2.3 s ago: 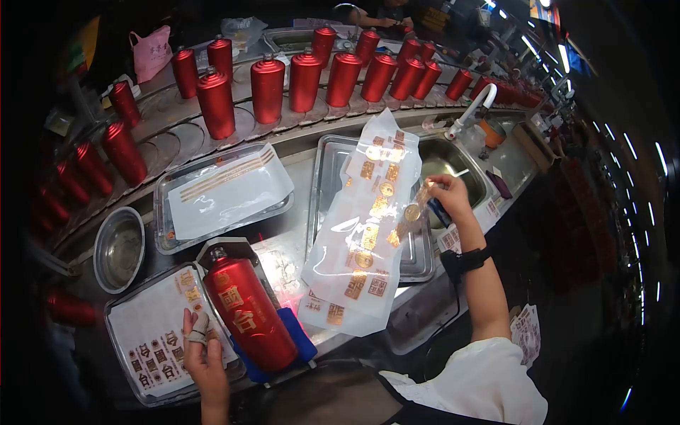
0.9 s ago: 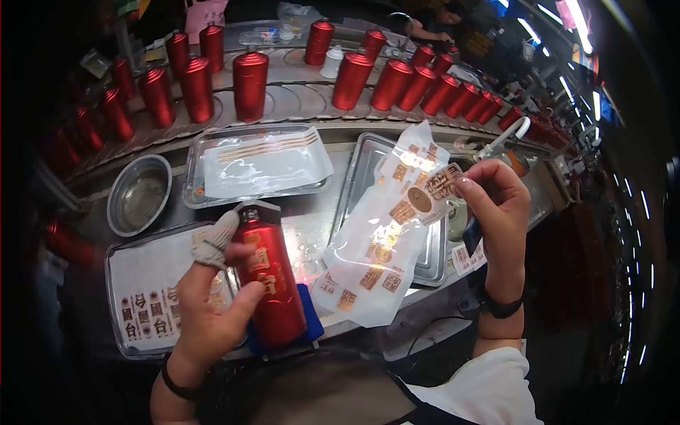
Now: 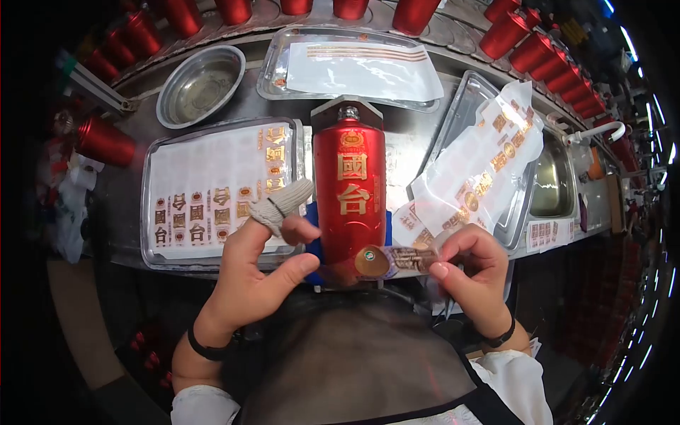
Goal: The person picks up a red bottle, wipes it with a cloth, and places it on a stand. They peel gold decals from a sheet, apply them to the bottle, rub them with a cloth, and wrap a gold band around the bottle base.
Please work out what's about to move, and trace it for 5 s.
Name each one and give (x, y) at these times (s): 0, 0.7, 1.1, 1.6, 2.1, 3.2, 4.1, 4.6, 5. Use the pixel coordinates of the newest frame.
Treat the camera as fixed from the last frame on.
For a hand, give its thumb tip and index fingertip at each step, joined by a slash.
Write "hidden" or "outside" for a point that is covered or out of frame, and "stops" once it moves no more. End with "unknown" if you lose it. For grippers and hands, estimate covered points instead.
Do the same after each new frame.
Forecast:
gold band decal with round medallion: (372, 261) (359, 239) stops
left hand: (312, 265)/(302, 197) (307, 232)/(306, 184) (311, 226)/(308, 180) (338, 239)/(314, 174) (338, 237)/(318, 185) (344, 247)/(322, 190) (347, 249)/(323, 189) (343, 234)/(324, 184) (343, 235)/(322, 184)
right hand: (429, 267)/(441, 257) (420, 239)/(427, 235) (407, 237)/(411, 234) (388, 230)/(400, 205) (375, 233)/(384, 207) (374, 237)/(386, 206) (373, 241)/(382, 205) (361, 233)/(382, 209) (364, 232)/(383, 208)

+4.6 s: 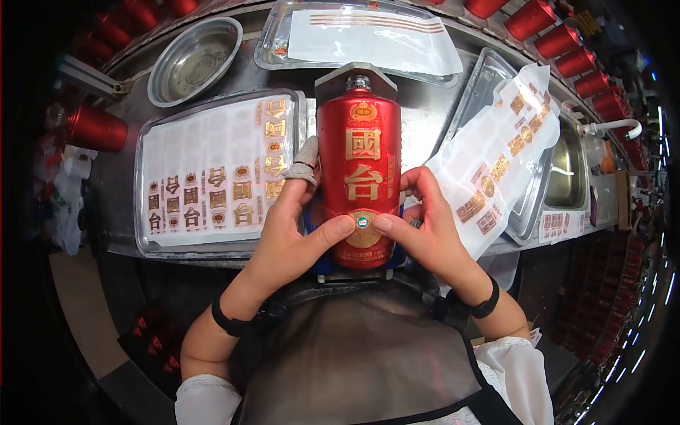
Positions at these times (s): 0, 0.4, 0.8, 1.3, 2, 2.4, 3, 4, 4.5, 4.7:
dark blue squeegee card: hidden hidden hidden hidden hidden hidden (443, 223) (372, 233) (336, 288) (340, 285)
left hand: (352, 223)/(330, 163) (352, 224)/(328, 163) (351, 251)/(318, 164) (336, 246)/(312, 168) (348, 254)/(315, 171) (346, 252)/(315, 170) (350, 248)/(316, 165) (343, 258)/(316, 176) (312, 248)/(293, 187) (315, 257)/(304, 205)
right hand: (373, 221)/(396, 193) (376, 220)/(396, 191) (377, 252)/(397, 190) (390, 241)/(398, 186) (388, 247)/(397, 188) (390, 241)/(397, 189) (462, 165)/(441, 167) (389, 242)/(377, 232) (341, 311)/(337, 317) (349, 308)/(337, 313)

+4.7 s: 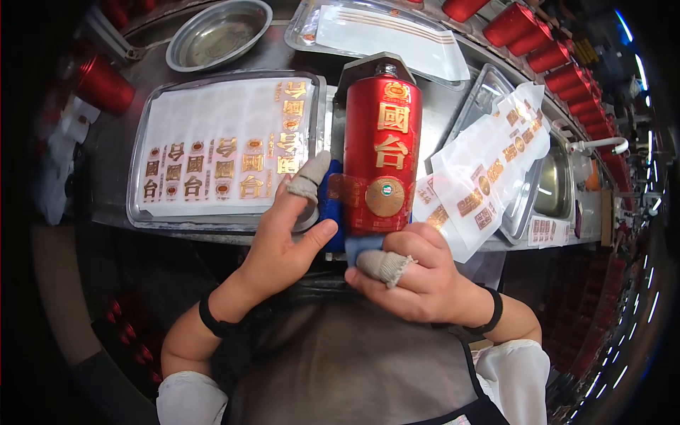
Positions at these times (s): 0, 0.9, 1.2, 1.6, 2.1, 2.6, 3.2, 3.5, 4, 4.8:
dark blue squeegee card: (362, 250) (427, 240) (442, 239) (428, 229) (447, 234) (397, 238) (436, 277) (437, 233) hidden hidden
left hand: (334, 224)/(327, 171) (353, 262)/(371, 230) (346, 260)/(348, 214) (371, 231)/(378, 183) (365, 258)/(382, 225) (347, 247)/(334, 164) (381, 234)/(386, 149) (363, 192)/(335, 131) (377, 198)/(351, 142) (365, 189)/(347, 138)
right hand: (368, 277)/(360, 277) (424, 240)/(443, 224) (436, 233)/(453, 220) (421, 223)/(439, 209) (443, 230)/(460, 217) (398, 271)/(399, 261) (426, 270)/(414, 270) (429, 191)/(423, 199) (409, 191)/(422, 194) (403, 201)/(419, 194)

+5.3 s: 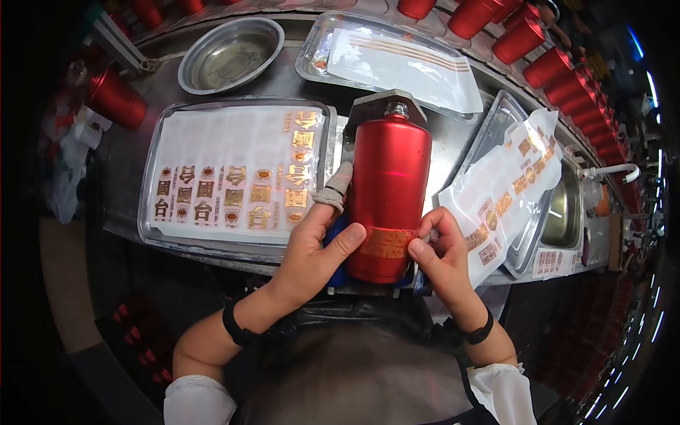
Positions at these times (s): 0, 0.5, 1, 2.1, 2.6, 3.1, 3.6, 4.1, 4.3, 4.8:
dark blue squeegee card: hidden hidden hidden (401, 258) (383, 263) (457, 256) (453, 266) (440, 240) (395, 272) (448, 252)
left hand: (363, 227)/(351, 173) (368, 237)/(351, 179) (365, 231)/(349, 178) (366, 247)/(350, 180) (346, 273)/(348, 219) (379, 282)/(411, 236) (377, 272)/(399, 259) (354, 273)/(371, 240) (352, 273)/(357, 227) (393, 284)/(389, 211)
right hand: (409, 242)/(422, 234) (403, 246)/(421, 235) (404, 245)/(421, 236) (399, 254)/(400, 235) (395, 282)/(382, 283) (448, 259)/(468, 246) (448, 266)/(463, 252) (426, 247)/(439, 227) (408, 288)/(403, 282) (448, 252)/(458, 232)

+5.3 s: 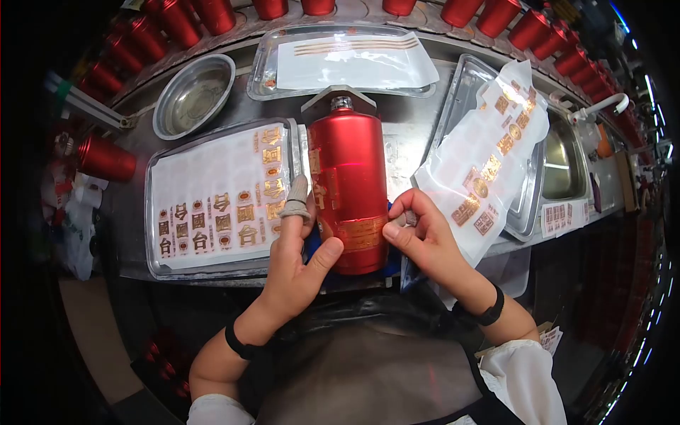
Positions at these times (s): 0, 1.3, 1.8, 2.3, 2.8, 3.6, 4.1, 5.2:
dark blue squeegee card: hidden (411, 267) (415, 268) (417, 268) (395, 227) (375, 226) (379, 230) (378, 249)
left hand: (339, 240)/(307, 184) (347, 229)/(317, 184) (349, 235)/(318, 188) (348, 235)/(320, 190) (338, 246)/(309, 187) (337, 229)/(314, 188) (333, 279)/(320, 224) (332, 273)/(337, 236)
right hand: (381, 230)/(392, 218) (378, 223)/(394, 218) (379, 227)/(395, 218) (384, 223)/(392, 218) (391, 232)/(402, 186) (394, 242)/(386, 230) (371, 230)/(379, 207) (389, 269)/(374, 269)

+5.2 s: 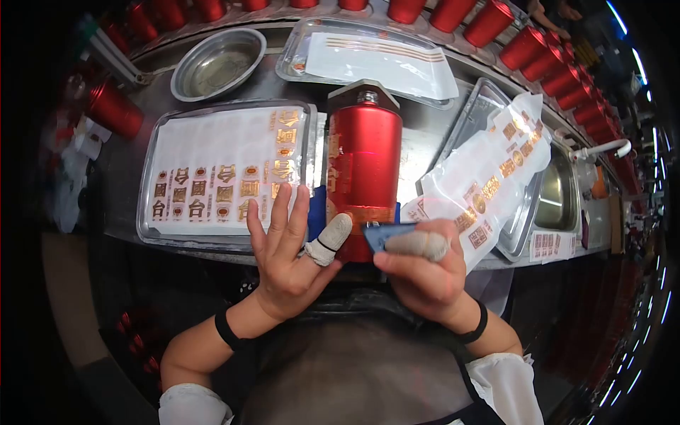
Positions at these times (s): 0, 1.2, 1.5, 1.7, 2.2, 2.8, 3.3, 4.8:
gold band decal with round medallion: (364, 218) (377, 219) (377, 217) (362, 221) (380, 219) (373, 221) (367, 219) (384, 221)
dark blue squeegee card: (387, 238) (382, 250) (401, 246) (398, 256) (370, 265) (409, 266) (423, 238) (417, 233)
left hand: (332, 259)/(347, 221) (349, 252)/(349, 197) (354, 255)/(363, 202) (336, 249)/(337, 190) (354, 254)/(379, 188) (350, 254)/(348, 185) (340, 253)/(374, 228) (364, 259)/(387, 206)
right hand: (393, 260)/(383, 256) (390, 270)/(390, 263) (395, 254)/(403, 247) (392, 266)/(404, 254) (382, 280)/(384, 275) (405, 270)/(413, 257) (427, 230)/(428, 209) (420, 227)/(431, 210)

